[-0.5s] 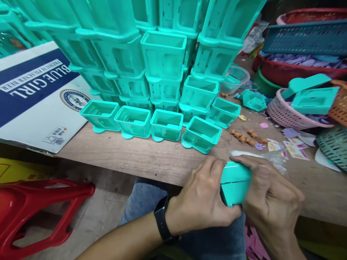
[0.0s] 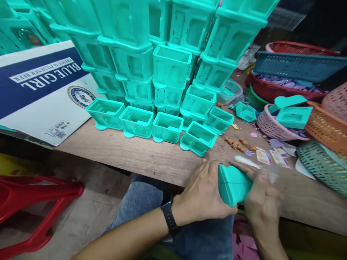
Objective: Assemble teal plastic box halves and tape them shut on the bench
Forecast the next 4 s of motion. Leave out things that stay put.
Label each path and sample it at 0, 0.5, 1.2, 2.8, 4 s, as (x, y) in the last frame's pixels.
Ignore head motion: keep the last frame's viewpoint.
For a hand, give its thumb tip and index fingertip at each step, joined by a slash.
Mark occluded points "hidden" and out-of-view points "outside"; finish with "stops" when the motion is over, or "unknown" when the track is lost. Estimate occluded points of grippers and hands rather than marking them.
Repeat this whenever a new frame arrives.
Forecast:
teal plastic box: (233, 185) (225, 183) (225, 181) (222, 169) (226, 139)
left hand: (234, 204)/(226, 169) (228, 198)/(224, 177) (231, 206)/(209, 165) (220, 196)/(217, 166) (228, 149)/(241, 146)
right hand: (260, 171)/(230, 164) (230, 171)/(216, 163) (288, 182)/(260, 160) (234, 176)/(231, 169) (254, 111)/(251, 112)

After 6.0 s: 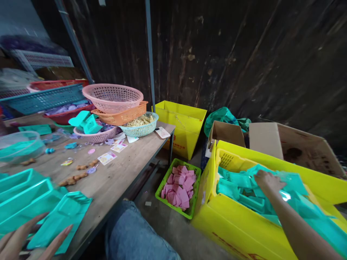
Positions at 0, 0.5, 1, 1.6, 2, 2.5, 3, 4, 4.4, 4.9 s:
teal box half with tab: hidden (59, 222) (59, 222) (58, 223) (65, 225) (52, 237) (52, 237) (54, 238) (56, 238) (53, 236)
teal ribbed box half: hidden (151, 199) (99, 247) (109, 202) (100, 210) (86, 220) (85, 221) (82, 220) (84, 220) (86, 219)
right hand: (254, 173)/(256, 174) (163, 213)/(166, 213) outside/(115, 197) (97, 226)/(114, 181) (94, 238)/(101, 189) (87, 251)/(77, 196) (82, 256)/(78, 196) (80, 258)/(72, 195) (84, 254)/(71, 199) (83, 254)/(72, 200)

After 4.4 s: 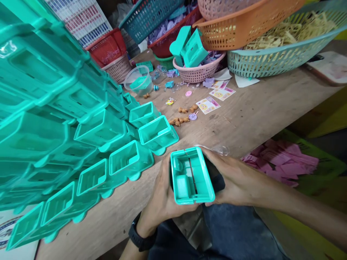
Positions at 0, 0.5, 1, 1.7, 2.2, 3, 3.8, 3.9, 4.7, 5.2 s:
left hand: (203, 198)/(182, 151) (207, 204)/(180, 149) (209, 207)/(181, 150) (205, 206)/(175, 149) (199, 197)/(174, 149) (207, 209)/(176, 148) (208, 209)/(178, 148) (206, 208)/(178, 149) (205, 204)/(174, 147) (198, 205)/(177, 150)
right hand: (203, 202)/(189, 147) (202, 202)/(189, 147) (201, 199)/(189, 146) (202, 207)/(185, 146) (201, 205)/(187, 146) (203, 209)/(184, 147) (202, 209)/(184, 146) (202, 210)/(184, 146) (201, 206)/(184, 142) (201, 207)/(182, 153)

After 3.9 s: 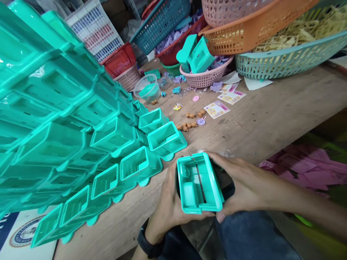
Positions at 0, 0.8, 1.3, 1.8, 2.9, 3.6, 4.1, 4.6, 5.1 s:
teal box half with tab: (189, 185) (189, 184) (188, 185) (188, 185) (188, 185) (189, 184) (184, 188) (180, 188) (185, 186)
teal ribbed box half: (210, 182) (210, 182) (209, 182) (209, 182) (209, 182) (209, 182) (204, 189) (202, 190) (205, 190)
left hand: (219, 220)/(187, 156) (217, 216)/(183, 154) (210, 216)/(186, 157) (211, 214)/(188, 157) (209, 214)/(186, 158) (212, 214)/(186, 156) (204, 239)/(176, 155) (216, 224)/(185, 162) (205, 222)/(183, 165)
right hand: (215, 222)/(193, 153) (213, 218)/(194, 149) (213, 219)/(191, 160) (215, 218)/(190, 163) (214, 216)/(189, 158) (213, 219)/(190, 156) (207, 221)/(198, 157) (208, 204)/(199, 162) (210, 203)/(206, 160)

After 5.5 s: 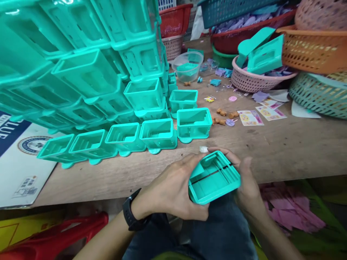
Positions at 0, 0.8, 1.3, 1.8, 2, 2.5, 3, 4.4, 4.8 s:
teal ribbed box half: (219, 185) (220, 181) (221, 181) (224, 182) (223, 183) (223, 186) (218, 185) (215, 187) (213, 189)
left hand: (207, 208)/(219, 155) (211, 201)/(204, 156) (215, 197)/(205, 161) (215, 192)/(203, 160) (215, 193)/(204, 161) (212, 199)/(205, 159) (210, 197)/(204, 156) (204, 195)/(197, 167) (210, 198)/(198, 170)
right hand: (247, 158)/(208, 149) (242, 148)/(211, 153) (218, 173)/(222, 179) (224, 171)/(230, 174) (222, 171)/(227, 173) (222, 168)/(220, 162) (246, 152)/(211, 156) (231, 182)/(238, 152) (224, 197)/(217, 200)

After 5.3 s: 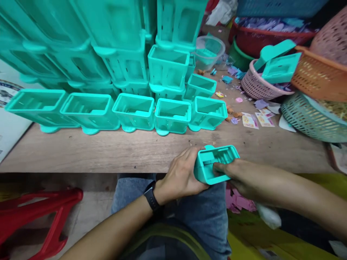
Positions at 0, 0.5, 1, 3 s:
left hand: (214, 180)/(211, 152) (204, 182)/(205, 152) (210, 179)/(205, 154) (209, 183)/(205, 147)
right hand: (225, 178)/(223, 173) (253, 157)/(241, 139) (246, 155)/(217, 152) (258, 168)/(252, 139)

